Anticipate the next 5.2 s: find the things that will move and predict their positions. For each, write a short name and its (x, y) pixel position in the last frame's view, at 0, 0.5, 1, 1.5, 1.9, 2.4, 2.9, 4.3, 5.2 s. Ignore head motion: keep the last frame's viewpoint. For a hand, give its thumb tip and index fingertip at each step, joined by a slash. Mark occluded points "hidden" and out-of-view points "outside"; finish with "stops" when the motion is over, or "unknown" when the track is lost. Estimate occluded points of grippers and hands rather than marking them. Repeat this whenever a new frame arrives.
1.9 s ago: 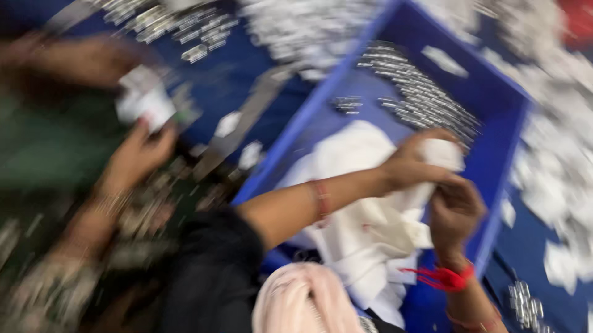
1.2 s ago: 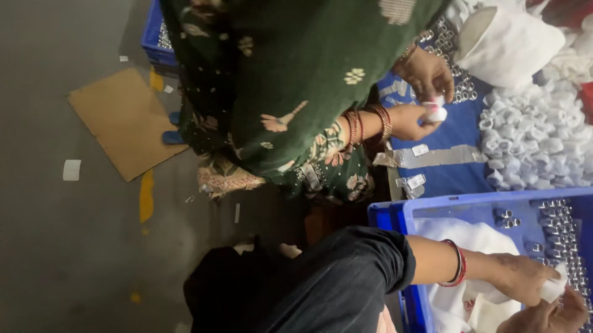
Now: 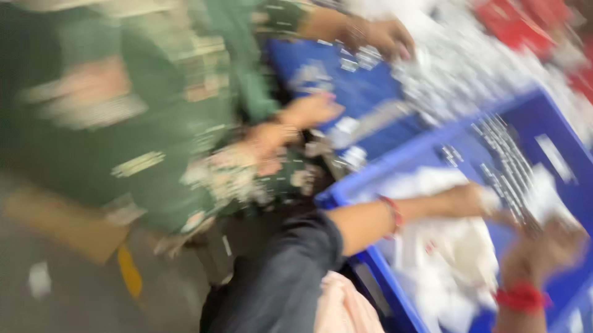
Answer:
bunch of white pouches: (488, 200) (485, 209) (475, 221) (484, 212) (472, 207) (471, 199) (474, 208) (485, 212) (493, 219)
small white pouch: (547, 196) (540, 212) (509, 198) (512, 188) (498, 182) (496, 172) (496, 180) (514, 211) (506, 209)
chrome fitting: hidden hidden hidden (543, 249) (554, 239) (526, 224) (517, 220) hidden hidden
left hand: (511, 227)/(495, 219) (527, 197)/(513, 202) (510, 203)/(506, 198) (519, 192)/(509, 184) (507, 183)/(496, 177) (503, 175)/(491, 170) (502, 186)/(494, 181) (521, 197)/(509, 199) (532, 220)/(529, 204)
right hand: (534, 213)/(549, 217) (554, 236)/(542, 237) (570, 245)/(567, 237) (529, 251)/(546, 247) (549, 232)/(553, 233) (519, 225)/(529, 214) (521, 227)/(536, 223) (527, 234)/(519, 204) (504, 225)/(510, 214)

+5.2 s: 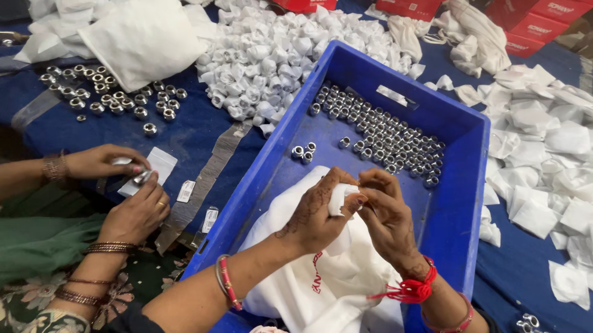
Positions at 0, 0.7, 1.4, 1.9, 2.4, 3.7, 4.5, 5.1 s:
bunch of white pouches: (337, 217) (344, 212) (308, 234) (296, 210) (312, 220) (304, 223) (296, 214) (295, 221)
small white pouch: (345, 196) (353, 204) (350, 101) hidden hidden hidden hidden hidden
small white pouch: hidden hidden hidden hidden (323, 207) (350, 208) (355, 194) (314, 188)
left hand: (362, 199)/(355, 183) (367, 208)/(359, 193) (321, 212)/(325, 215) (310, 192)/(300, 184) (340, 234)/(325, 199) (336, 230)/(316, 228) (326, 223)/(323, 196) (310, 192)/(305, 189)
right hand: (356, 208)/(354, 195) (354, 206)/(366, 180) (391, 137)/(398, 104) (323, 223)/(327, 206) (333, 218)/(337, 217) (360, 210)/(361, 173) (363, 201)/(359, 194) (370, 190)/(365, 171)

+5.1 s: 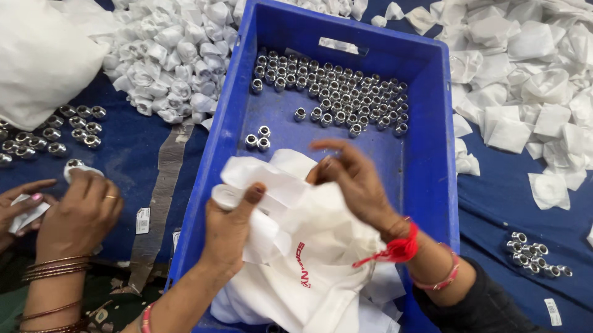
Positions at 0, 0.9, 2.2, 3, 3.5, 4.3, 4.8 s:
bunch of white pouches: (252, 222) (253, 220) (255, 226) (268, 234) (275, 238) (264, 236) (273, 245)
small white pouch: (263, 180) (242, 171) (248, 179) (269, 174) (273, 191) (291, 212) (282, 212)
chrome fitting: (355, 130) (316, 171) (283, 226) (303, 198) hidden hidden hidden
left hand: (258, 189)/(256, 183) (235, 179)/(240, 174) (245, 185)/(253, 181) (271, 201)/(277, 196) (295, 217)/(293, 207) (273, 208)/(272, 191) (276, 224)/(282, 197)
right hand: (324, 166)/(314, 146) (319, 186)/(323, 158) (292, 232)/(293, 219) (307, 196)/(317, 190) (300, 195)/(307, 166) (300, 219)/(296, 202) (300, 221)/(285, 208)

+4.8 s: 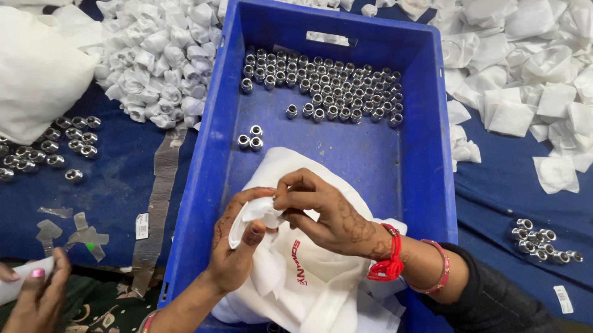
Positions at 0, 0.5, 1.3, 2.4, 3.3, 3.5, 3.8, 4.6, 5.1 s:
bunch of white pouches: (259, 245) (258, 248) (225, 230) (247, 237) (255, 237) (242, 227) (234, 233) (220, 227) (220, 225)
small white pouch: (268, 212) (264, 219) (297, 202) hidden hidden hidden hidden hidden hidden
small white pouch: hidden hidden hidden (268, 218) (303, 174) (297, 194) (264, 192) (210, 175) (216, 176)
left hand: (261, 225)/(268, 196) (262, 228)/(267, 206) (226, 197)/(216, 168) (263, 229)/(243, 180) (266, 223)/(269, 201) (272, 229)/(268, 193) (251, 203)/(252, 198) (208, 186)/(214, 183) (211, 185)/(223, 187)
right hand: (287, 220)/(272, 207) (282, 228)/(281, 219) (303, 200)/(287, 212) (266, 225)/(281, 208) (309, 165)/(304, 159) (292, 186)/(303, 176) (284, 210)/(281, 170) (326, 119)/(327, 110) (319, 132)/(319, 119)

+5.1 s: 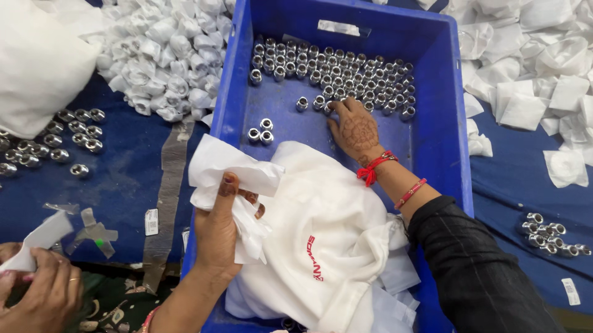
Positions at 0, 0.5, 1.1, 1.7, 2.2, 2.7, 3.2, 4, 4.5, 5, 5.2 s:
bunch of white pouches: (239, 218) (245, 219) (250, 214) (271, 222) (280, 233) (256, 230) (269, 237) (263, 239) (269, 240) (257, 212) (210, 203)
small white pouch: (234, 168) (240, 165) (240, 165) (263, 172) (289, 200) (286, 206) (278, 207) (270, 211) (282, 219) (287, 206) (295, 196)
chrome fitting: (329, 108) (316, 127) (295, 186) hidden hidden hidden hidden hidden hidden hidden hidden
left hand: (231, 178)/(241, 179) (240, 175)/(246, 175) (237, 174)/(244, 170) (281, 196)/(277, 183) (313, 218)/(301, 201) (267, 204)/(262, 186) (279, 220)/(271, 190) (280, 220)/(276, 198) (292, 230)/(284, 208) (281, 207)/(252, 160) (241, 192)/(213, 162)
right hand: (332, 123)/(332, 109) (317, 133)/(320, 123) (306, 196)/(293, 176) (304, 186)/(313, 176) (297, 190)/(309, 181) (298, 210)/(297, 192) (301, 209)/(281, 199) (302, 221)/(289, 208) (293, 224)/(291, 195) (291, 202)/(271, 198) (299, 189)/(281, 198)

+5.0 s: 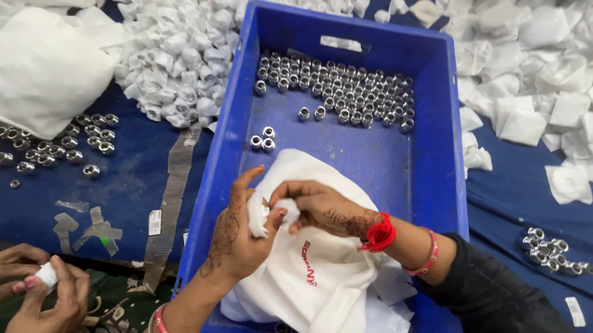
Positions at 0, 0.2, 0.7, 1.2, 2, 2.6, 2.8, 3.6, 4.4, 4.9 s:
bunch of white pouches: (257, 215) (213, 205) (213, 201) (252, 225) (225, 213) (252, 226) (254, 236) (242, 223) (236, 218) (250, 224)
small white pouch: hidden hidden (247, 218) (292, 204) (319, 229) (286, 204) (279, 204) (237, 178) (233, 172) (251, 180)
chrome fitting: (320, 113) (320, 113) (320, 113) (320, 113) (320, 113) (320, 113) (320, 113) (320, 120) (309, 188) (299, 215)
left hand: (279, 211)/(253, 166) (242, 196)/(218, 167) (230, 187)/(226, 176) (282, 219)/(280, 204) (252, 204)/(251, 182) (279, 213)/(276, 203) (277, 212)/(279, 203) (236, 192)/(239, 180) (233, 187)/(236, 176) (253, 194)/(254, 184)
right hand: (290, 208)/(272, 204) (298, 196)/(281, 205) (275, 215)/(271, 199) (302, 190)/(303, 190) (314, 201)/(303, 185) (296, 211)/(290, 174) (302, 199)/(293, 174) (322, 127)/(322, 116) (311, 178)/(293, 175) (303, 216)/(299, 201)

